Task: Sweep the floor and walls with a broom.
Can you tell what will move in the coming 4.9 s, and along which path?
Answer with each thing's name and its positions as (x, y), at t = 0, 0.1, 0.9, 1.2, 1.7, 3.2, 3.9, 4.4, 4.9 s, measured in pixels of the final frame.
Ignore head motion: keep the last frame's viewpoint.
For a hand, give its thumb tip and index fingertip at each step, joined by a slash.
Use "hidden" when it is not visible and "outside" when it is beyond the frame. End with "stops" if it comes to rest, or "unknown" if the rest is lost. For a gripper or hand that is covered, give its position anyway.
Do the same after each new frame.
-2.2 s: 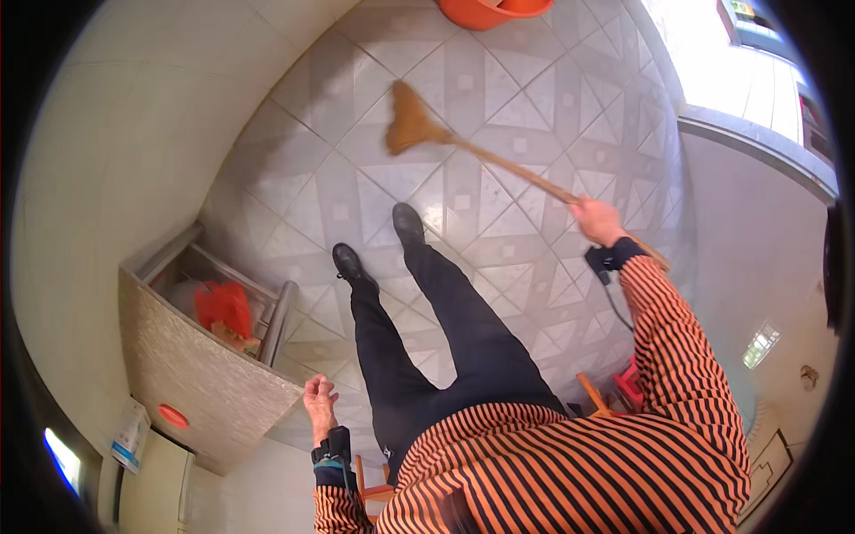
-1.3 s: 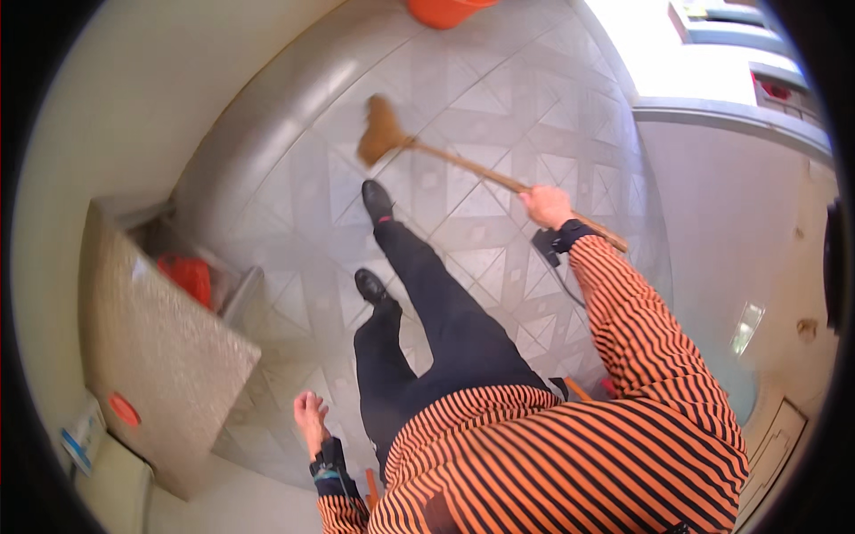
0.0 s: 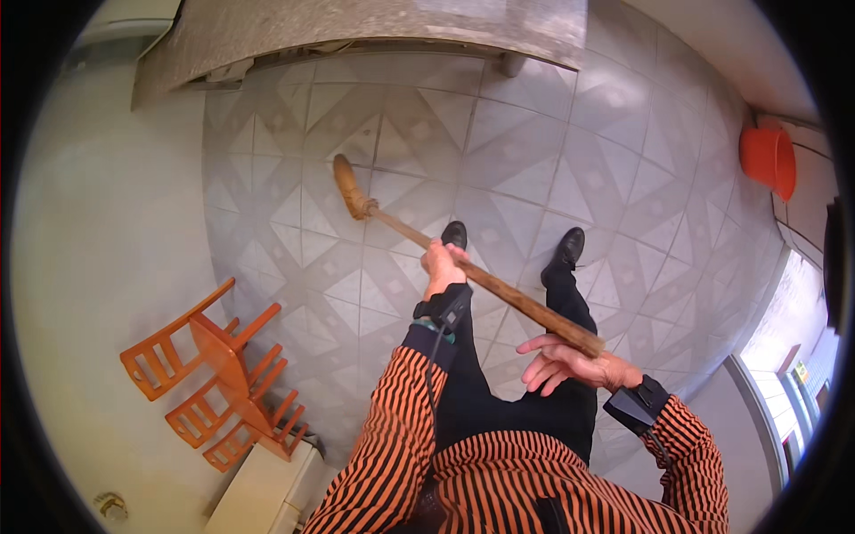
straw broom with wooden handle: (425, 242) (397, 246) (416, 164) (576, 275) (460, 274) (352, 151) (459, 247) (447, 175) (496, 232)
left hand: (431, 240)/(436, 246) (407, 242)/(414, 247) (402, 250)/(410, 241) (418, 353)/(415, 342) (359, 346)/(347, 331) (295, 321)/(287, 305) (310, 330)/(306, 318) (305, 313)/(302, 307) (338, 285)/(336, 286)
right hand: (547, 353)/(531, 344) (519, 343)/(501, 340) (461, 263)/(477, 265) (570, 412)/(576, 417) (495, 440)/(509, 440) (374, 251)/(390, 254) (436, 372)/(446, 376) (461, 293)/(473, 294) (494, 380)/(504, 382)

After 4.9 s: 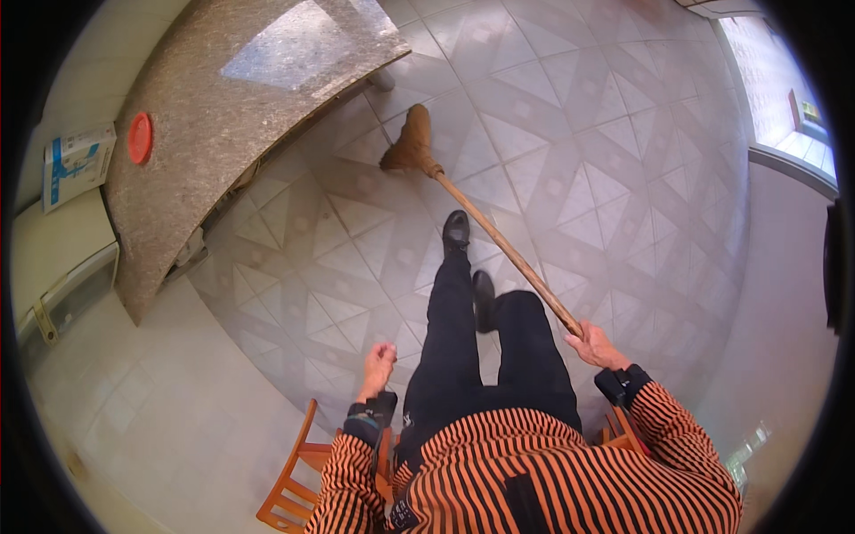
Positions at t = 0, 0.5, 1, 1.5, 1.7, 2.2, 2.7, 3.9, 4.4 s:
straw broom with wooden handle: (480, 218) (531, 202) (682, 142) (521, 46) (542, 40) (628, 48) (520, 22) (433, 5) (428, 14)
left hand: (393, 347)/(392, 349) (405, 328)/(401, 329) (501, 301)/(494, 302) (477, 283)/(468, 285) (452, 267)/(444, 271) (464, 229)/(457, 235) (384, 25)/(352, 6) outside outside
right hand: (564, 334)/(575, 330) (617, 294)/(607, 274) (718, 253)/(711, 226) (585, 119)/(564, 104) (614, 109)/(593, 97) (690, 151)/(677, 131) (615, 87)/(601, 84) (523, 6)/(533, 12) (526, 13)/(532, 17)

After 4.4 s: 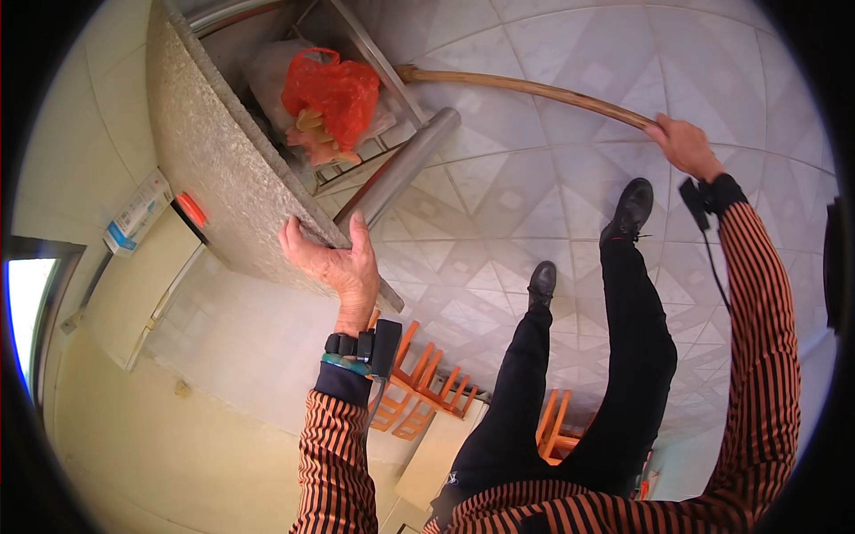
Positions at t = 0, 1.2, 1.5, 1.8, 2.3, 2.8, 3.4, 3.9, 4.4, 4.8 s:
straw broom with wooden handle: (492, 80) (460, 47) (426, 57) (422, 59) (439, 46) (534, 83) (647, 210) (750, 298) (722, 134) hidden
left hand: (352, 215)/(291, 216) (352, 221)/(288, 219) (355, 225)/(288, 220) (356, 224)/(287, 219) (356, 222)/(289, 216) (354, 221)/(288, 221) (358, 212)/(291, 215) (353, 225)/(289, 211) (381, 340)/(369, 324) (423, 350)/(414, 333)
right hand: (653, 128)/(663, 127) (598, 73)/(612, 73) (524, 64)/(528, 55) (520, 64)/(525, 58) (537, 61)/(549, 57) (687, 222)/(700, 225) (679, 388)/(692, 384) (708, 436)/(711, 442) (752, 270)/(754, 275) (790, 325)/(781, 329)

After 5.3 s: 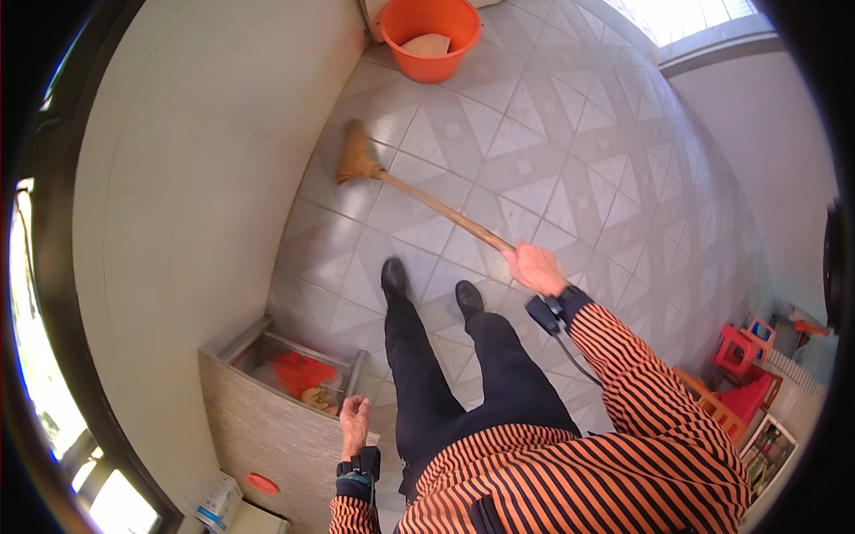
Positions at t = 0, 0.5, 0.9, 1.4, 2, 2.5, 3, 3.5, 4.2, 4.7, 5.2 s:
straw broom with wooden handle: (430, 202) (494, 184) (572, 302) (558, 300) (625, 17) (663, 32) (640, 251) (661, 138) (625, 239) (705, 182) (652, 318)
left hand: (366, 401)/(364, 400) (281, 333)/(281, 335) (364, 270)/(361, 247) (587, 317)/(590, 291) outside outside/(665, 13) outside (567, 16)/(553, 16) (551, 16)/(537, 15) (598, 15)/(591, 14) (603, 61)/(594, 61)
right hand: (510, 253)/(522, 256) (533, 270)/(538, 288) (542, 347)/(535, 362) (521, 282)/(523, 280) (601, 11)/(601, 6) (637, 42)/(635, 45) (625, 233)/(625, 236) (640, 136)/(642, 144) (616, 216)/(614, 215) (691, 176)/(690, 178) (646, 279)/(645, 273)

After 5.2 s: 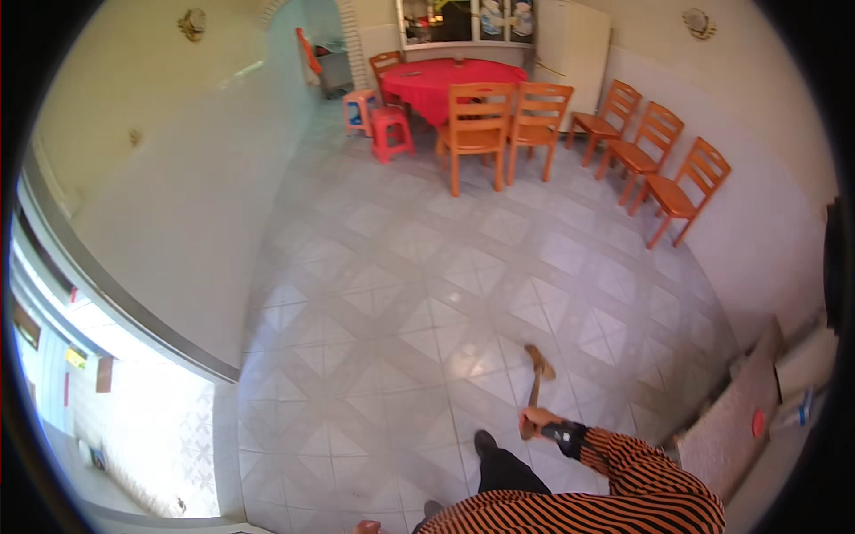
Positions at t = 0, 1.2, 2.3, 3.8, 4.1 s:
straw broom with wooden handle: (534, 390) (522, 277) (524, 288) (522, 297) (521, 281)
left hand: (372, 526)/(371, 524) (374, 430)/(376, 435) outside/(596, 24) unknown
right hand: (514, 421)/(515, 431) (518, 290)/(521, 296) (537, 304)/(538, 310) (531, 313)/(531, 319) (527, 299)/(529, 305)

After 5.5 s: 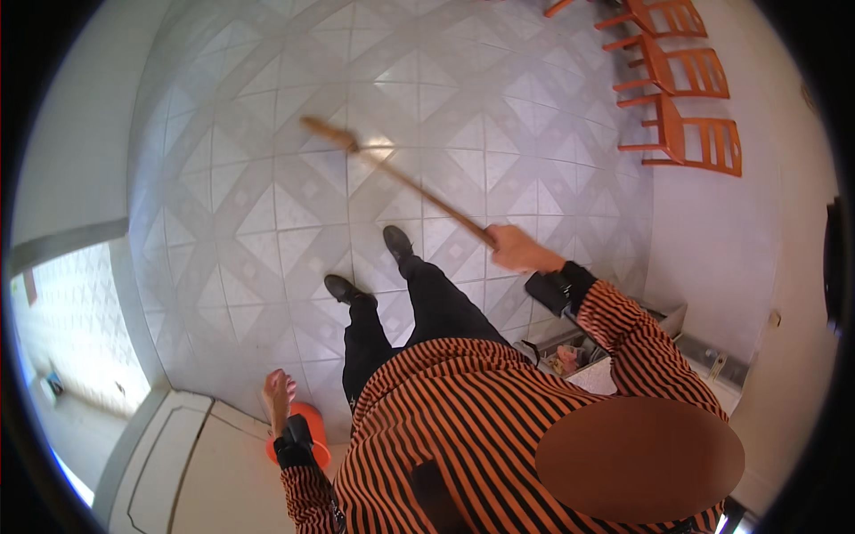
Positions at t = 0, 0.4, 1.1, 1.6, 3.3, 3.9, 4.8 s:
straw broom with wooden handle: (401, 178) (422, 142) (340, 151) (302, 165) (184, 366) (165, 273) (120, 255)
left hand: (281, 375)/(282, 373) (325, 401)/(327, 401) (320, 392)/(323, 390) (360, 406)/(361, 404) (353, 446)/(358, 441) (296, 416)/(305, 412) (221, 414)/(230, 411)
right hand: (494, 251)/(487, 237) (444, 198)/(452, 198) (430, 210)/(426, 198) (352, 233)/(354, 223) (213, 362)/(213, 356) (197, 295)/(200, 290) (142, 271)/(145, 261)

